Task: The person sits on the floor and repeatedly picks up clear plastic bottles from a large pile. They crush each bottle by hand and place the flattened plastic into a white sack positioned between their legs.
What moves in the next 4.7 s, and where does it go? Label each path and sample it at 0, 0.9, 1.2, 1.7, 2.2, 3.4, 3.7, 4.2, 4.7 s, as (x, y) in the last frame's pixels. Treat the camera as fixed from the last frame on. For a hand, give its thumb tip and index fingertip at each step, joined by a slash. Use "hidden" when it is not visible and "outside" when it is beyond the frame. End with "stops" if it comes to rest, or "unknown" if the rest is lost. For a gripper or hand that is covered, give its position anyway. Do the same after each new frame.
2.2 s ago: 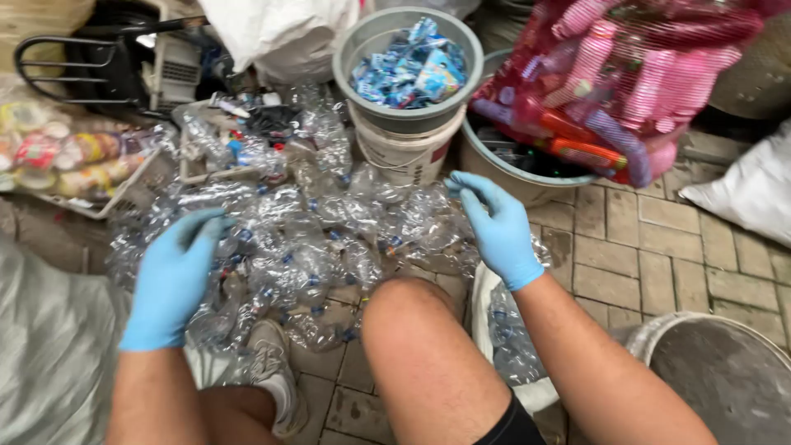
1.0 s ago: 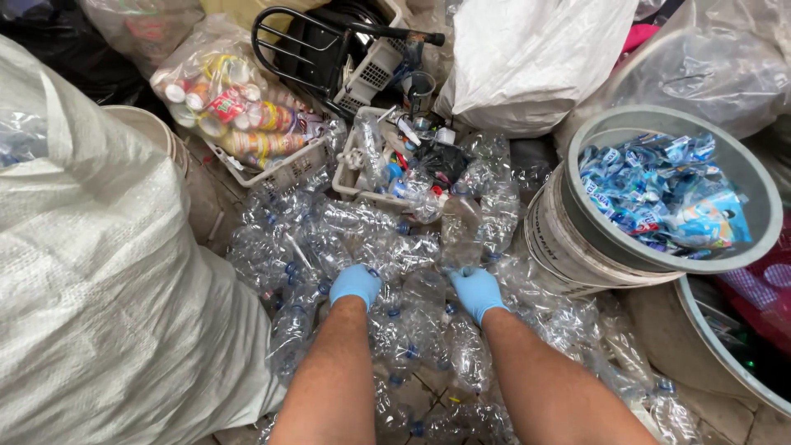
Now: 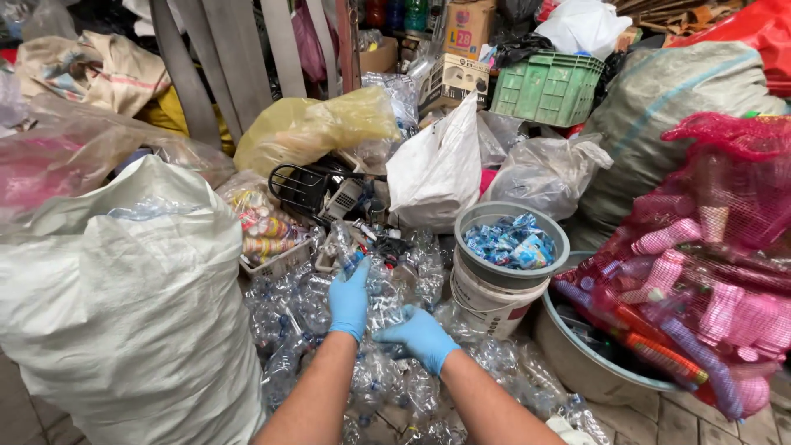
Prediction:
clear plastic bottle with blue neck: (378, 297) (379, 280) (411, 242) (413, 246) (417, 263) (423, 289) (425, 292) (422, 282) (424, 263)
left hand: (368, 257)/(357, 268) (369, 234)/(367, 265) (411, 245)/(399, 249) (408, 257)/(410, 266) (409, 255)/(412, 265) (424, 253)/(427, 261) (426, 254)/(429, 262) (415, 250)/(421, 256) (414, 245)/(413, 250)
right hand: (374, 337)/(400, 309) (383, 320)/(381, 310) (421, 257)/(420, 256) (423, 254)/(411, 266) (428, 262)/(417, 265) (435, 260)/(414, 261) (437, 261)/(422, 264) (429, 266)/(419, 266) (432, 267)/(428, 283)

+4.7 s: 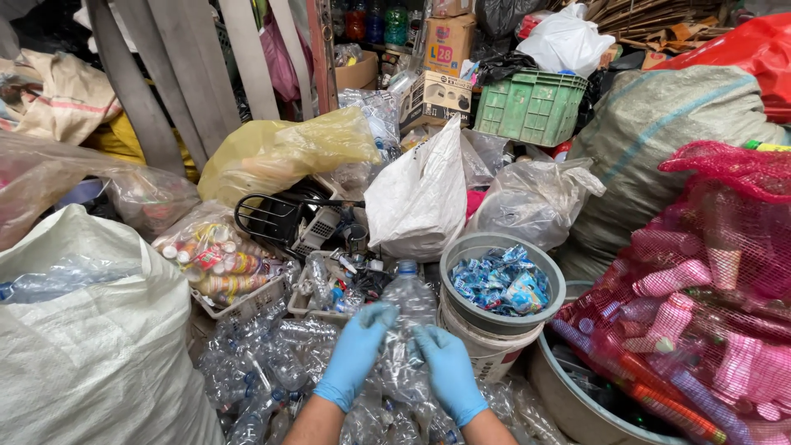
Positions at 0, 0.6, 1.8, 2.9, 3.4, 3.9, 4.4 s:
clear plastic bottle with blue neck: (405, 325) (412, 297) (412, 288) (390, 300) (388, 296) (404, 316) (406, 311)
left hand: (392, 307)/(393, 308) (410, 333)/(414, 342) (405, 320)/(409, 331) (386, 313)/(424, 322) (388, 307)/(411, 309) (412, 328)/(436, 339) (414, 335)/(430, 333)
right hand: (415, 327)/(411, 347) (422, 326)/(415, 337) (418, 328)/(423, 357) (394, 355)/(404, 368) (438, 326)/(405, 320) (441, 354)/(398, 339) (406, 366)/(390, 371)

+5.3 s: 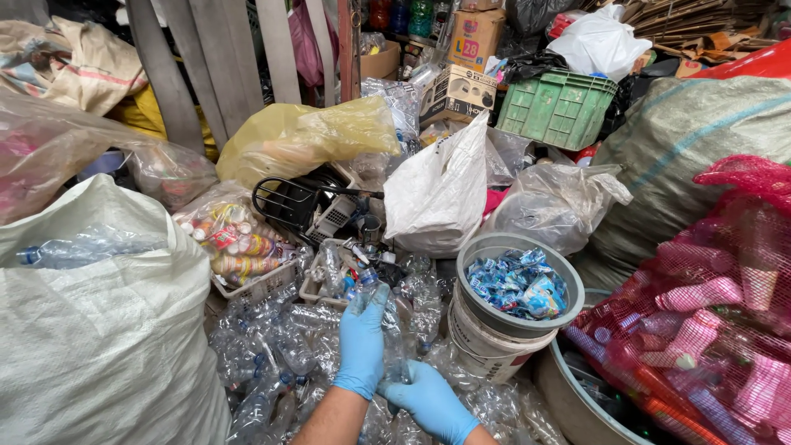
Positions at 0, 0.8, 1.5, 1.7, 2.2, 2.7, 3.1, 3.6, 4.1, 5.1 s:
clear plastic bottle with blue neck: (388, 334) (383, 337) (403, 332) (391, 344) (397, 339) (391, 339) (385, 340) (407, 326) (427, 338) (439, 339)
left hand: (385, 286)/(376, 282) (378, 276)/(376, 315) (385, 283)/(420, 310) (358, 285)/(396, 315) (370, 280)/(412, 302) (360, 277)/(386, 315) (354, 290)/(390, 306) (412, 315)/(410, 292) (445, 346)/(445, 321) (444, 360)/(452, 299)
right hand: (377, 385)/(378, 387) (380, 396)/(382, 405) (387, 361)/(386, 374) (391, 385)/(389, 381) (386, 382)/(378, 379) (373, 396)/(377, 383) (379, 378)/(391, 392) (418, 347)/(407, 338) (431, 349)/(417, 341) (439, 334)/(429, 322)

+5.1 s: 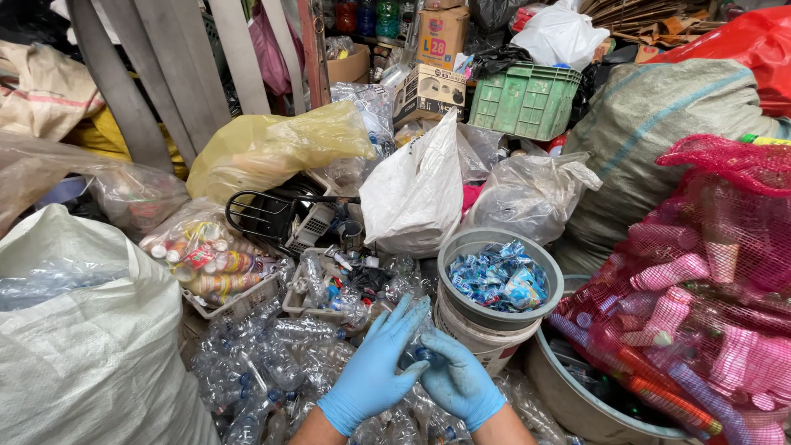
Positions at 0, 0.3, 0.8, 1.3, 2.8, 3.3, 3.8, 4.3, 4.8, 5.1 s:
clear plastic bottle with blue neck: (420, 344) (424, 342) (443, 349) (425, 351) (423, 346) (408, 347) (409, 349) (409, 358) (414, 350) (417, 359)
left hand: (427, 365)/(429, 303) (426, 372)/(431, 302) (450, 367)/(437, 300) (432, 333)/(435, 321) (422, 342)/(410, 319) (405, 314)/(422, 314) (408, 322)/(428, 315) (409, 331)/(411, 310) (411, 330)/(421, 303) (413, 332)/(423, 312)
right hand: (421, 338)/(410, 327) (436, 325)/(409, 318) (456, 308)/(433, 304) (441, 318)/(431, 313) (427, 335)/(415, 319) (403, 341)/(392, 337) (404, 338)/(384, 323) (394, 373)/(380, 346) (410, 364)/(406, 331) (422, 355)/(419, 326)

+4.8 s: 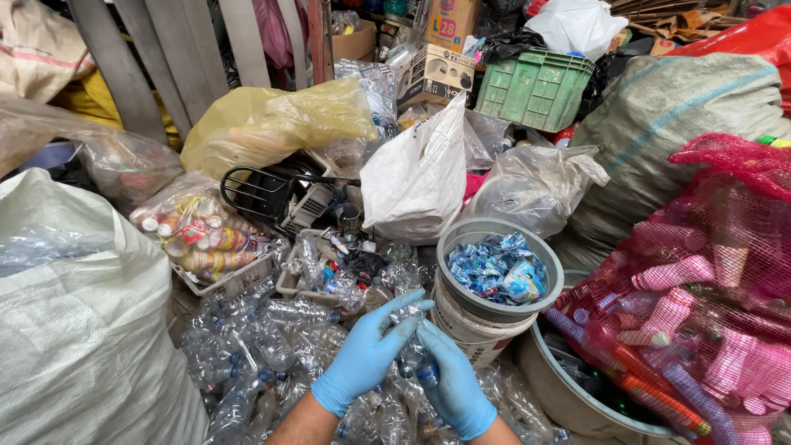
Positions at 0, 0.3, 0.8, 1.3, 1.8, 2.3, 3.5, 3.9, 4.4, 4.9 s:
clear plastic bottle with blue neck: (415, 340) (417, 348) (431, 356) (425, 338) (556, 396) outside hidden hidden hidden hidden
left hand: (414, 320)/(425, 292) (416, 322)/(427, 302) (426, 336)/(437, 309) (404, 305)/(420, 294) (330, 314)/(349, 301) (274, 345)/(284, 341) (278, 376)/(267, 383) (295, 346)/(281, 356) (288, 362)/(265, 371) (297, 362)/(266, 370)
right hand: (409, 354)/(407, 320) (421, 344)/(419, 315) (435, 335)/(428, 316) (432, 358)/(426, 334) (599, 431)/(583, 425) outside (530, 444)/outside (380, 364)/(390, 362) (378, 378)/(382, 374) (394, 367)/(397, 367)

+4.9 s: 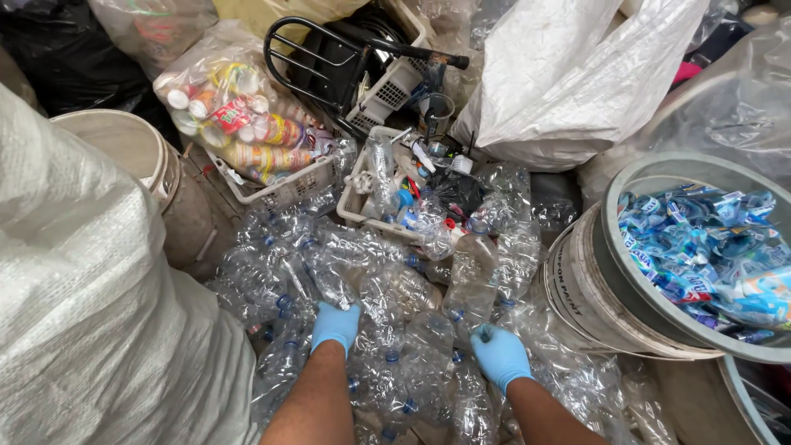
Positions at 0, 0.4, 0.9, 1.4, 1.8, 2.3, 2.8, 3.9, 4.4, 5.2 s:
clear plastic bottle with blue neck: (395, 292) (395, 297) (407, 323) (530, 341) (523, 393) (533, 361) (528, 380) (459, 385) (438, 367) (588, 331)
left hand: (354, 304)/(317, 303) (380, 323)/(356, 331) (401, 401)/(380, 399) outside outside/(538, 442) outside/(555, 368) (636, 433)/(595, 406) (517, 433)/(505, 388) (489, 394)/(483, 358) outside/(633, 401)
right hand: (474, 335)/(477, 331) (471, 346)/(481, 347) (463, 379)/(476, 385) outside/(545, 372) outside outside outside/(581, 417) (537, 428)/(505, 386) (474, 409)/(479, 417) outside

